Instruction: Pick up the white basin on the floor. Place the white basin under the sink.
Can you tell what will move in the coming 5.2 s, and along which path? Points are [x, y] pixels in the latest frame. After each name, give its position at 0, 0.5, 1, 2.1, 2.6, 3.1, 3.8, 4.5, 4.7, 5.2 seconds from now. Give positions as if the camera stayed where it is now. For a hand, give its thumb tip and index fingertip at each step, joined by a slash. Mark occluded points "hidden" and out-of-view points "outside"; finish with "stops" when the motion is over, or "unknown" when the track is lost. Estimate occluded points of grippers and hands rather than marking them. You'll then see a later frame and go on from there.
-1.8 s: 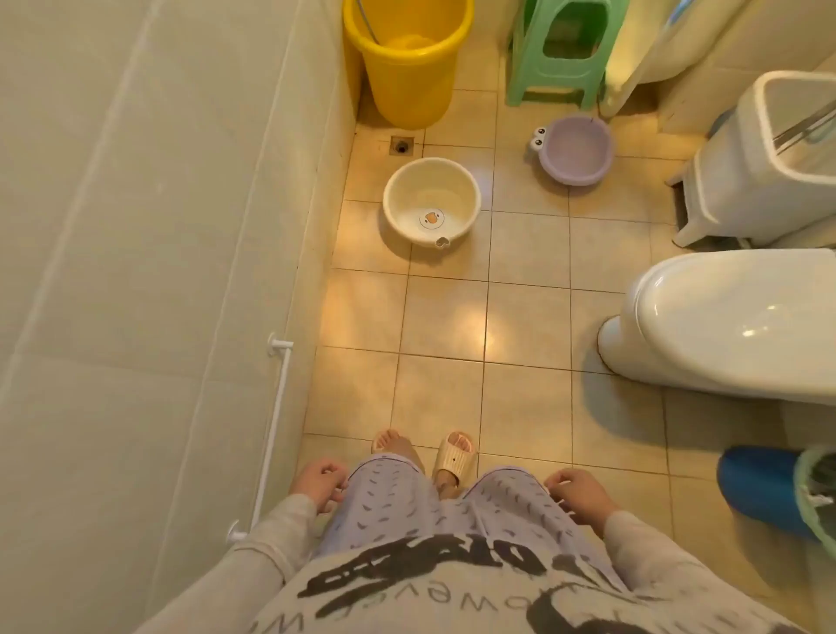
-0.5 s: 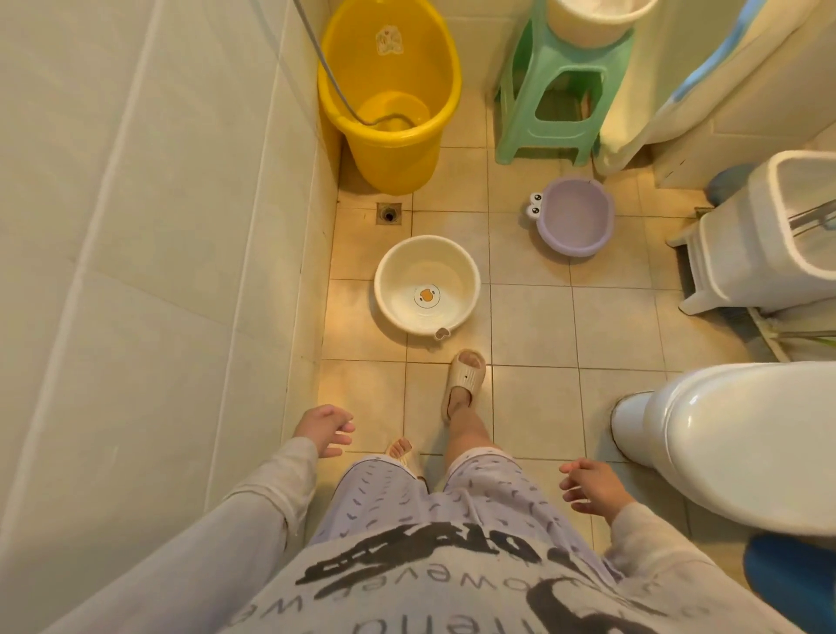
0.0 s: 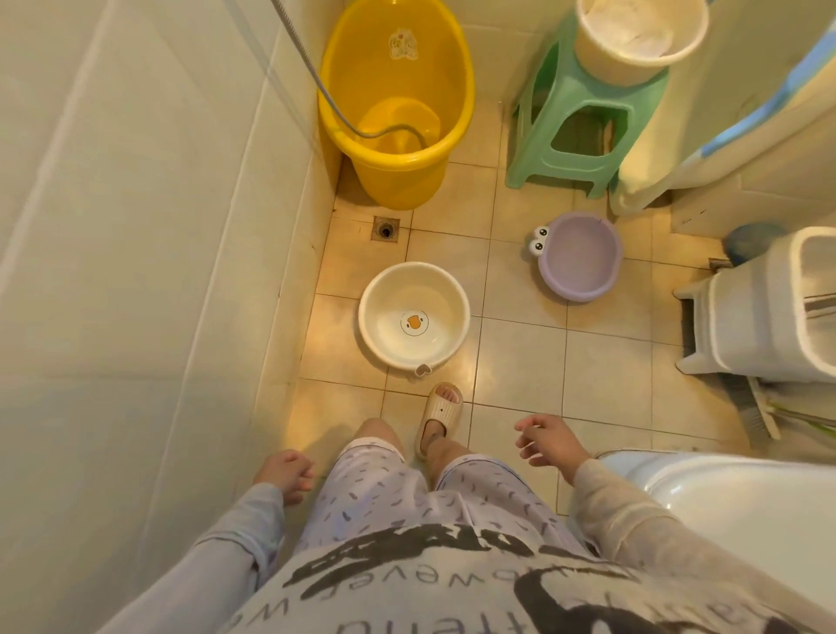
white basin with duck print: [414, 316] [414, 316] [414, 316] [422, 316] [463, 302] [541, 346] outside outside outside outside
left hand: [308, 465]/[313, 469] [340, 378]/[343, 380] [361, 332]/[365, 333] [352, 313]/[344, 324] [363, 287]/[356, 286] [483, 260]/[473, 254] [577, 561]/[582, 541] outside outside outside
right hand: [529, 429]/[518, 432] [524, 399]/[518, 402] [471, 336]/[472, 343] [490, 334]/[495, 330] [556, 342]/[561, 330] [592, 444]/[604, 435] outside outside outside outside

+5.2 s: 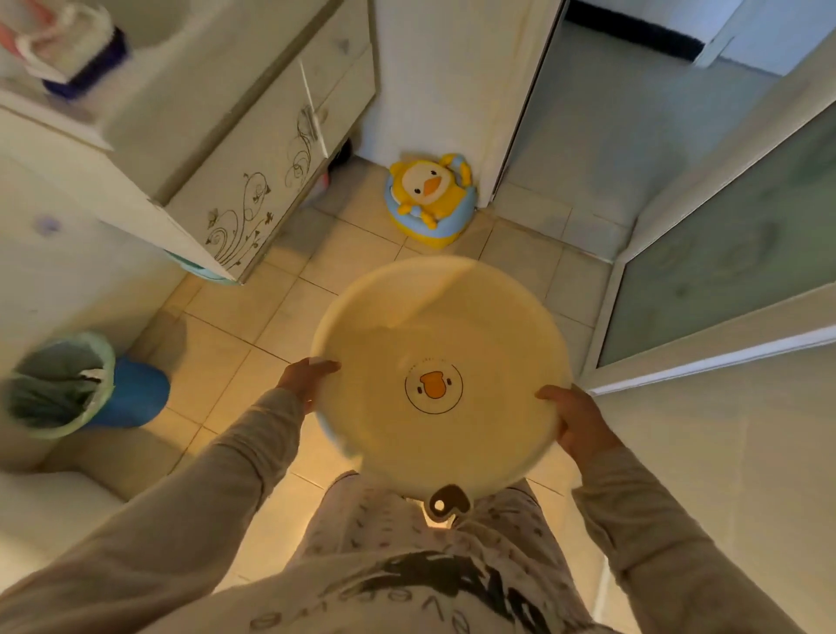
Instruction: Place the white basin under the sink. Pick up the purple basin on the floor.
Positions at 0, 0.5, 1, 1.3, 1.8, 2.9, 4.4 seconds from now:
white basin with duck print: [440, 379] [464, 268] [424, 211] [396, 190] [386, 210] [309, 253] [332, 188]
left hand: [342, 364]/[331, 360] [383, 284]/[370, 296] [367, 250]/[360, 271] [341, 234]/[337, 255] [353, 263]/[354, 281] [298, 281]/[295, 286] [511, 294]/[512, 299]
right hand: [537, 395]/[540, 383] [538, 248]/[534, 241] [478, 157]/[471, 160] [444, 142]/[438, 147] [421, 167]/[419, 170] [337, 226]/[335, 225] [377, 211]/[381, 213]

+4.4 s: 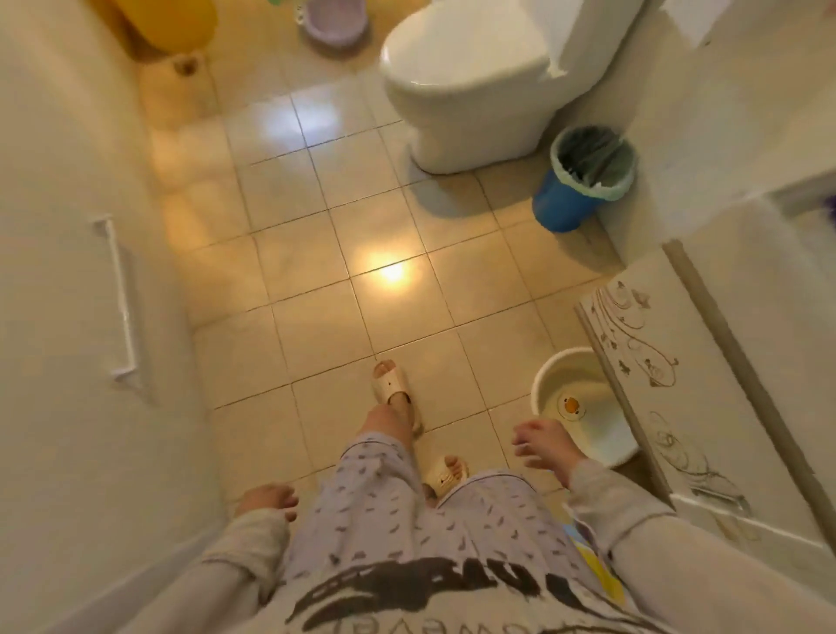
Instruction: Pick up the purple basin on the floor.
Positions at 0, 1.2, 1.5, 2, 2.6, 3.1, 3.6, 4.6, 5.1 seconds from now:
purple basin with cartoon eyes: [336, 21] [336, 21] [336, 21] [336, 21] [336, 21] [336, 21] [336, 21] [341, 14] outside
left hand: [321, 476]/[323, 480] [188, 253]/[197, 262] [187, 210]/[185, 203] [125, 62]/[130, 66] outside outside outside [309, 11]/[302, 21] outside
right hand: [520, 434]/[514, 435] [370, 171]/[371, 182] [323, 79]/[321, 87] [318, 43]/[318, 50] outside outside outside [356, 37]/[365, 45] outside

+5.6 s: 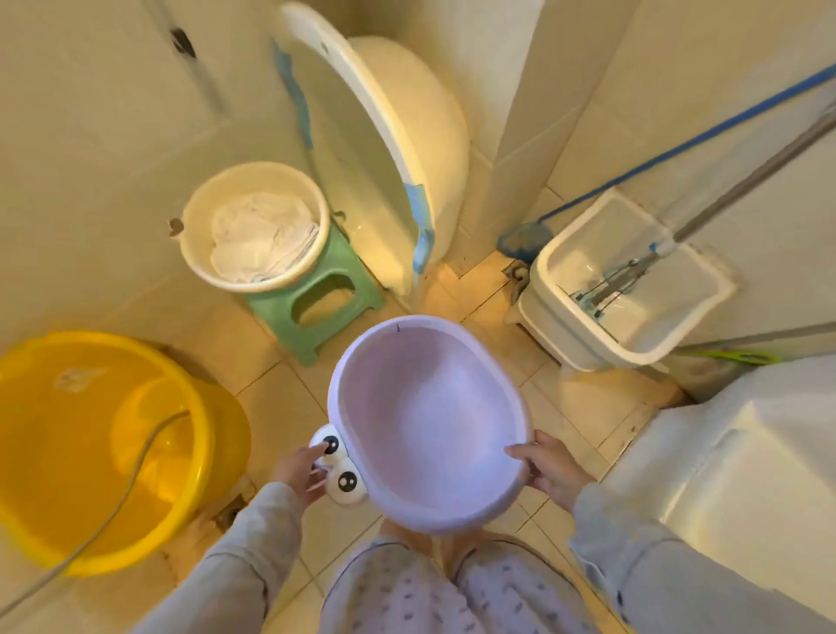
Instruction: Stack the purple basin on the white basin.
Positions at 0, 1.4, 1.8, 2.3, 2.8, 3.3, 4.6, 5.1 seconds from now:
purple basin with cartoon eyes: [428, 422] outside outside outside outside outside hidden outside
left hand: [331, 445]/[327, 449] [501, 544]/[507, 552] outside outside outside outside outside outside
right hand: [507, 453]/[508, 439] outside outside outside outside outside unknown

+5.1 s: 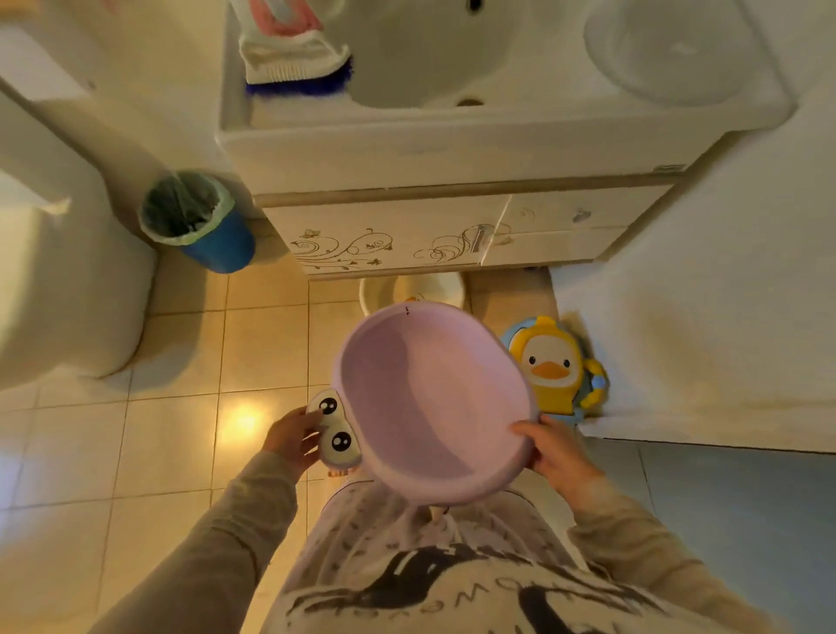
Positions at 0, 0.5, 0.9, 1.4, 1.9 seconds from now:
purple basin with cartoon eyes: [435, 401] [437, 391] [425, 345] [412, 290] [411, 289]
left hand: [325, 417]/[327, 409] [348, 403]/[346, 405] [368, 355]/[371, 356] [368, 304]/[366, 304] [377, 307]/[363, 299]
right hand: [507, 426]/[509, 412] [497, 406]/[497, 398] [469, 351]/[470, 347] [447, 303]/[450, 302] [448, 304]/[460, 293]

